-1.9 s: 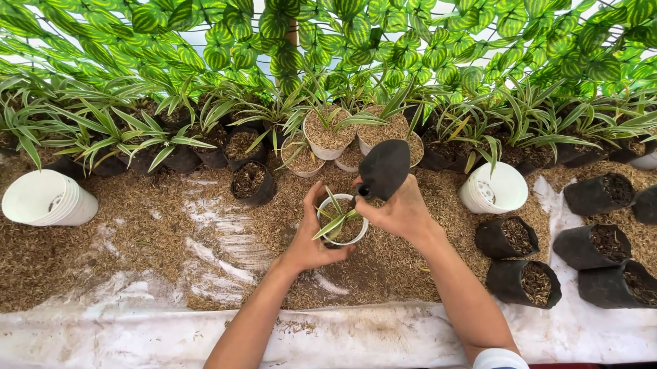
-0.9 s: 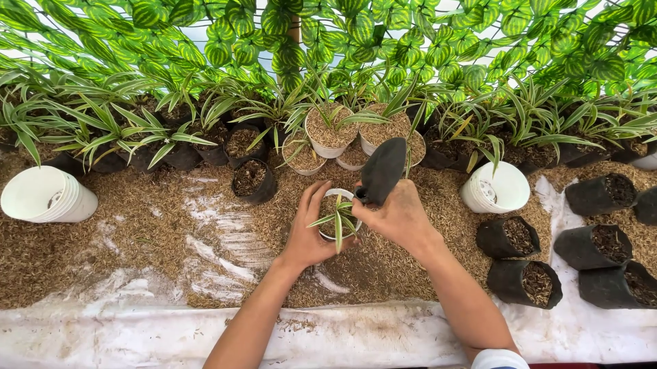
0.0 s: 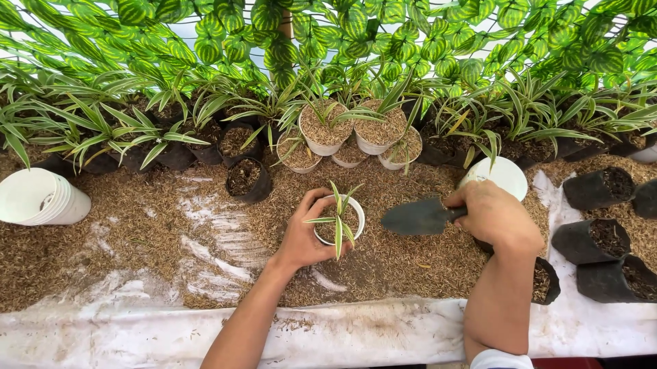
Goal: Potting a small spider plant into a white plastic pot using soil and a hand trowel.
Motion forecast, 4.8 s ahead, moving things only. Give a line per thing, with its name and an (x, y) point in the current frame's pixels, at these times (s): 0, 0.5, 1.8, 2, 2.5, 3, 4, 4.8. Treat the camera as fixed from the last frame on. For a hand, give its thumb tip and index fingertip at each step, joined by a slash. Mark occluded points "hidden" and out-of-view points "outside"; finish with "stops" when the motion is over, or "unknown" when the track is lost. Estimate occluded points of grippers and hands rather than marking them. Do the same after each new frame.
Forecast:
black hand trowel: (423, 216) (438, 202) (376, 179) (383, 181) (384, 188) (384, 194) (395, 192) (403, 172)
left hand: (355, 249)/(340, 204) (356, 256)/(346, 213) (358, 258)/(355, 218) (362, 241)/(355, 219) (358, 234)/(352, 227) (357, 231)/(352, 226) (356, 230)/(351, 226) (367, 262)/(350, 202)
right hand: (459, 221)/(452, 208) (465, 219)/(461, 204) (403, 196)/(394, 181) (411, 191)/(404, 175) (411, 198)/(401, 183) (411, 198)/(401, 184) (429, 199)/(417, 182) (373, 203)/(377, 192)

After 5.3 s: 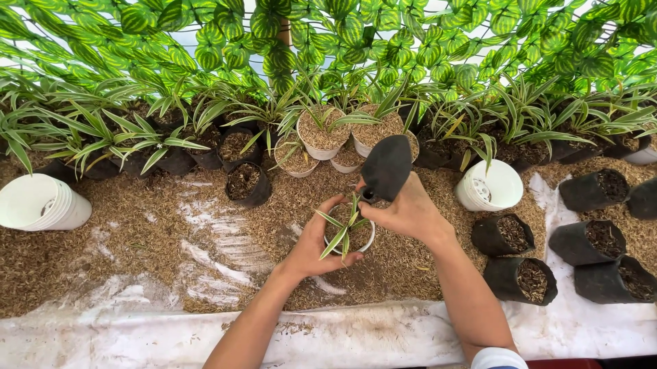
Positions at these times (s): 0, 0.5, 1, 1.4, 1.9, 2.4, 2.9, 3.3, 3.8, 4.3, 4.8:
white plastic pot with small spider plant: (348, 229) (351, 231) (350, 232) (346, 225) (343, 221) (325, 211) (367, 285) (366, 293) (367, 283) (355, 241) (347, 231)
black hand trowel: (384, 172) (384, 172) (374, 177) (381, 173) (406, 142) (411, 237) (361, 218) (309, 219) (382, 208) (352, 192) (396, 191)
left hand: (363, 260)/(346, 198) (364, 263)/(347, 199) (363, 262)/(343, 196) (368, 251)/(335, 203) (359, 251)/(334, 197) (344, 235)/(307, 186) (347, 311)/(379, 259) (344, 317)/(382, 270) (349, 307)/(379, 261) (351, 276)/(357, 223) (353, 270)/(340, 202)
right hand: (356, 202)/(363, 196) (349, 198)/(352, 192) (345, 207)/(351, 202) (351, 196)/(361, 200) (398, 176)/(397, 166) (438, 239)/(428, 221) (387, 226)/(385, 224) (330, 231)/(329, 220) (408, 217)/(403, 209) (369, 205)/(367, 193) (418, 200)/(415, 182)

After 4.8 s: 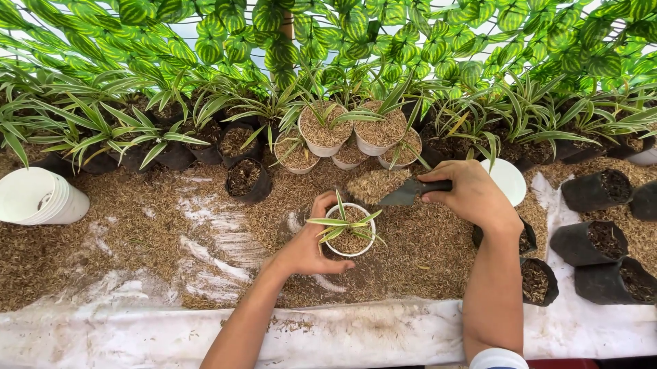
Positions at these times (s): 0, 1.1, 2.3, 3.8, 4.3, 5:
black hand trowel: (398, 190) (401, 199) (390, 191) (389, 192) (383, 190) (382, 189)
left hand: (354, 269)/(342, 200) (359, 252)/(332, 198) (353, 255)/(332, 185) (356, 258)/(328, 184) (359, 260)/(327, 186) (355, 259)/(334, 196)
right hand: (421, 199)/(418, 180) (427, 205)/(419, 189) (417, 199)/(409, 183) (418, 202)/(409, 186) (411, 199)/(402, 181) (410, 198)/(401, 180)

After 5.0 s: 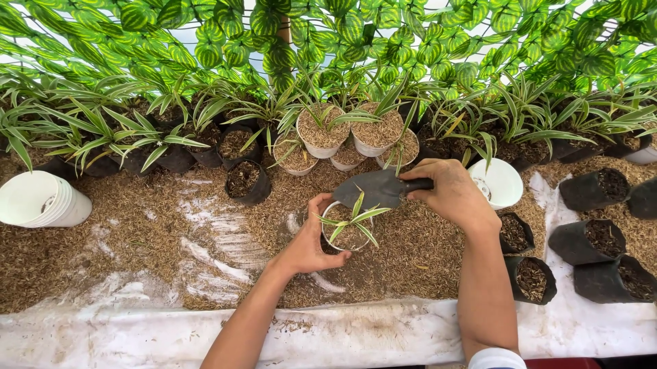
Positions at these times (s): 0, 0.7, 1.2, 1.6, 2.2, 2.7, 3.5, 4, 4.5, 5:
white plastic pot with small spider plant: (347, 225) (348, 239) (348, 242) (354, 258) (342, 227) (343, 228) (343, 228) (343, 226) stops
black hand trowel: (380, 190) (415, 190) (387, 200) (342, 202) (375, 187) (391, 189) (379, 195) (392, 195) (381, 190) (383, 189)
left hand: (353, 259)/(333, 197) (347, 273)/(347, 212) (347, 275)/(351, 215) (341, 292)/(360, 232) (348, 264)/(339, 205) (353, 233)/(349, 227) (354, 236)/(349, 219) (354, 262)/(333, 192) (346, 261)/(325, 185) (347, 255)/(322, 183)
right hand: (407, 198)/(398, 181) (442, 209)/(437, 194) (417, 210)/(411, 198) (363, 215)/(362, 208) (402, 199)/(397, 186) (418, 195)/(412, 181) (406, 200)/(397, 185) (422, 199)/(412, 185) (410, 197)/(404, 183) (411, 196)/(403, 183)

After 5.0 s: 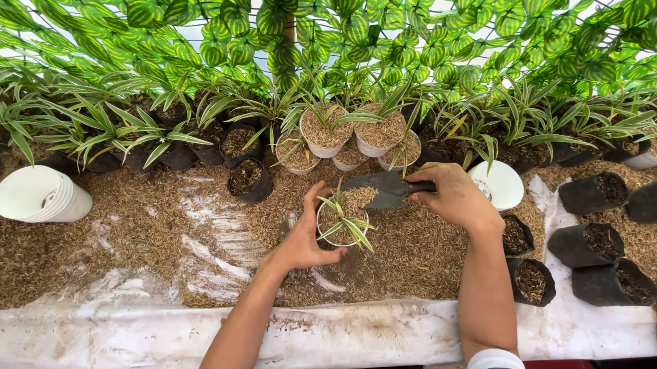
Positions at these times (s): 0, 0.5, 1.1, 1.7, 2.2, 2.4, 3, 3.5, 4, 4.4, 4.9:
white plastic pot with small spider plant: (343, 221) (344, 221) (345, 222) (345, 221) (345, 220) (346, 221) (350, 249) (351, 250) (339, 213) stops
black hand trowel: (385, 190) (384, 189) (378, 187) (376, 188) (380, 187) (381, 193) (374, 202) (341, 192) (392, 185) (388, 186) (382, 186)
left hand: (349, 254)/(325, 183) (351, 254)/(326, 186) (352, 257)/(326, 190) (353, 255)/(326, 186) (356, 259)/(325, 187) (355, 256)/(326, 193) (341, 283)/(351, 224) (338, 286)/(349, 227) (343, 247)/(325, 198) stops
right hand: (413, 197)/(405, 184) (410, 196)/(403, 183) (406, 194)/(398, 179) (405, 196)/(398, 181) (410, 199)/(403, 183) (410, 202)/(404, 188) (402, 210)/(398, 206) (364, 208)/(360, 203) (421, 194)/(414, 182) (415, 196)/(409, 184) (409, 195)/(402, 185)

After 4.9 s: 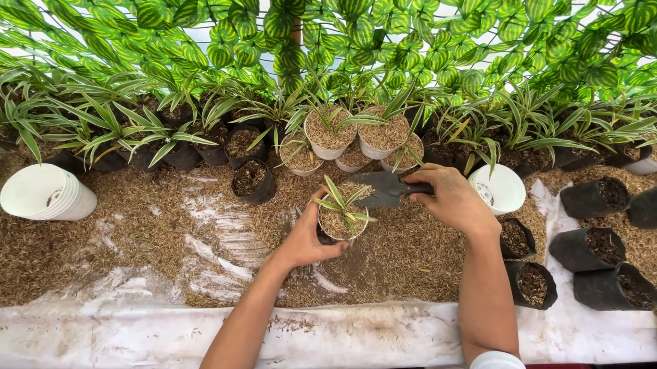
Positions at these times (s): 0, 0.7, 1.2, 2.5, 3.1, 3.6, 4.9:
black hand trowel: (385, 189) (383, 187) (379, 186) (379, 188) (398, 201) (399, 192) (408, 204)
left hand: (348, 253)/(328, 196) (349, 250)/(330, 193) (348, 244)/(329, 189) (347, 230)/(334, 181) (353, 245)/(340, 187) (353, 249)/(342, 196) (345, 240)/(345, 195)
right hand: (411, 198)/(405, 188) (409, 196)/(404, 185) (408, 194)/(401, 179) (407, 204)/(409, 193) (429, 220)/(427, 216) (431, 203)/(428, 192) (323, 239)/(354, 184)

